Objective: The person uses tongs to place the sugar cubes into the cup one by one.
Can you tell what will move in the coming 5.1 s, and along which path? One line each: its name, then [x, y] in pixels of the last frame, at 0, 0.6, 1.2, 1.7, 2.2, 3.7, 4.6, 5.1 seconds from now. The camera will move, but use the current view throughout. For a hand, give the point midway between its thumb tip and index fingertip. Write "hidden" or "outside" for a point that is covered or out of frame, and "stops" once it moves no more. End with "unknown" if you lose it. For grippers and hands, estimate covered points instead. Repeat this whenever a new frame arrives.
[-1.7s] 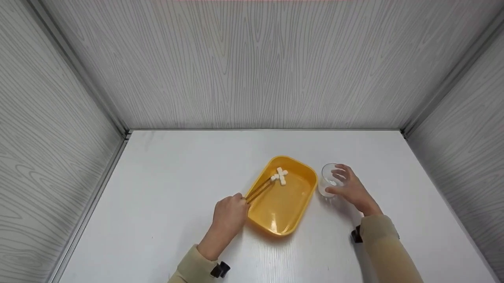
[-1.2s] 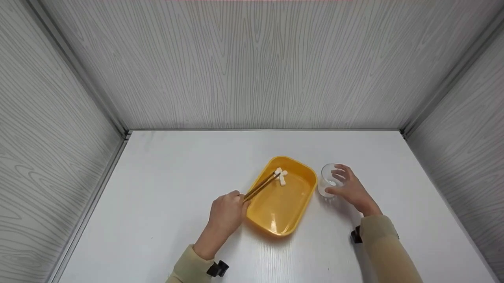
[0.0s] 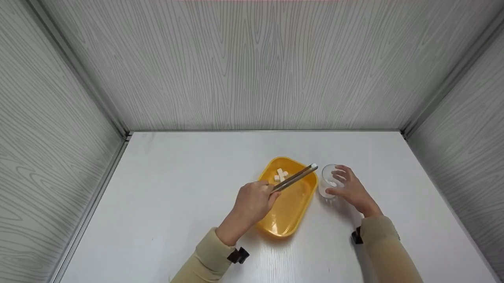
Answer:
metal tongs: [291, 180] [307, 184] [289, 182] [274, 188] [266, 197] stops
white sugar cube: [314, 166] [330, 172] hidden hidden hidden hidden hidden hidden
left hand: [272, 191] [286, 194] [272, 192] [255, 197] [248, 205] stops

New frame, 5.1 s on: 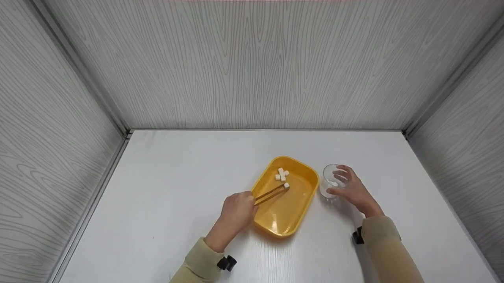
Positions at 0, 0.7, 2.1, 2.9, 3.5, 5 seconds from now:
metal tongs: [269, 195] [268, 193] [281, 186] [304, 184] [309, 182] [266, 188]
white sugar cube: [287, 185] [286, 183] [303, 175] [327, 173] hidden hidden
left hand: [252, 202] [250, 202] [262, 196] [283, 192] [290, 190] [250, 197]

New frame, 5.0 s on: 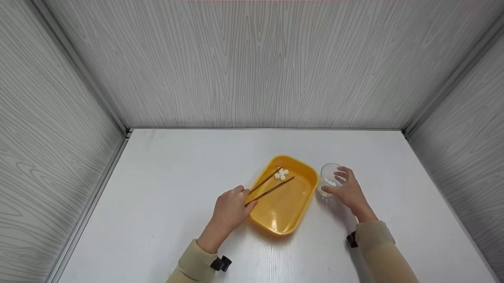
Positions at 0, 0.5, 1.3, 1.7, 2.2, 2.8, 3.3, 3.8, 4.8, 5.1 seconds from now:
white sugar cube: [277, 175] [277, 175] [277, 175] [278, 177] [280, 180] [280, 180] [280, 179] [280, 179] [284, 173] [293, 170]

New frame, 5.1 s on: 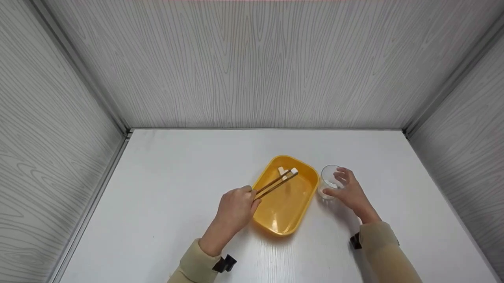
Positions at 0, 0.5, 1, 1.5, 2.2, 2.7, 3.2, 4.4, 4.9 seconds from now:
metal tongs: [273, 185] [293, 184] [310, 186] [295, 182] [269, 186] stops
white sugar cube: [294, 171] [315, 172] [331, 175] hidden hidden hidden hidden hidden hidden
left hand: [254, 196] [272, 195] [288, 196] [276, 192] [253, 195] stops

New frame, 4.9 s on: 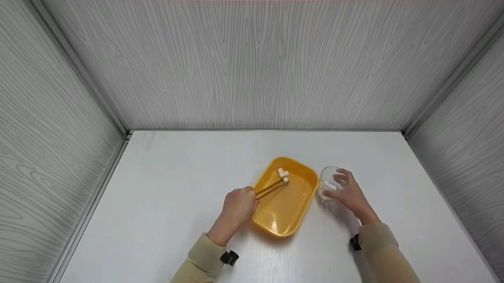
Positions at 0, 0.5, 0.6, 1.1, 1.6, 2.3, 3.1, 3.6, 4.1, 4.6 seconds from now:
metal tongs: [269, 189] [268, 188] [268, 188] [270, 184] [282, 182] [300, 183] [295, 182] [270, 185] stops
white sugar cube: [286, 180] [286, 178] [286, 177] [289, 171] [303, 170] [323, 171] hidden hidden hidden hidden
left hand: [252, 198] [251, 197] [251, 197] [253, 194] [263, 193] [280, 193] [277, 190] [255, 194] [250, 195] [250, 196]

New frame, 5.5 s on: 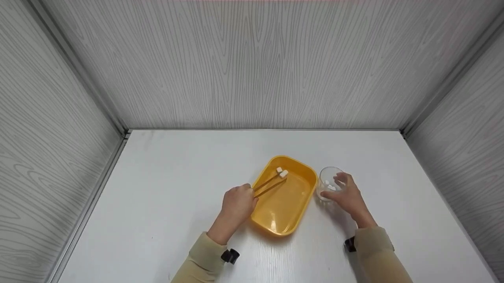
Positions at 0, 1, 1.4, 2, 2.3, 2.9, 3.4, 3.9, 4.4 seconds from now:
metal tongs: [267, 185] [267, 184] [267, 184] [266, 184] [266, 186] [270, 182] [284, 180] [300, 181] [302, 183]
white sugar cube: [283, 175] [283, 174] [283, 174] [282, 175] [282, 176] [288, 169] [304, 167] [321, 170] hidden
left hand: [251, 195] [251, 193] [251, 193] [250, 194] [250, 196] [253, 193] [265, 191] [279, 192] [282, 193]

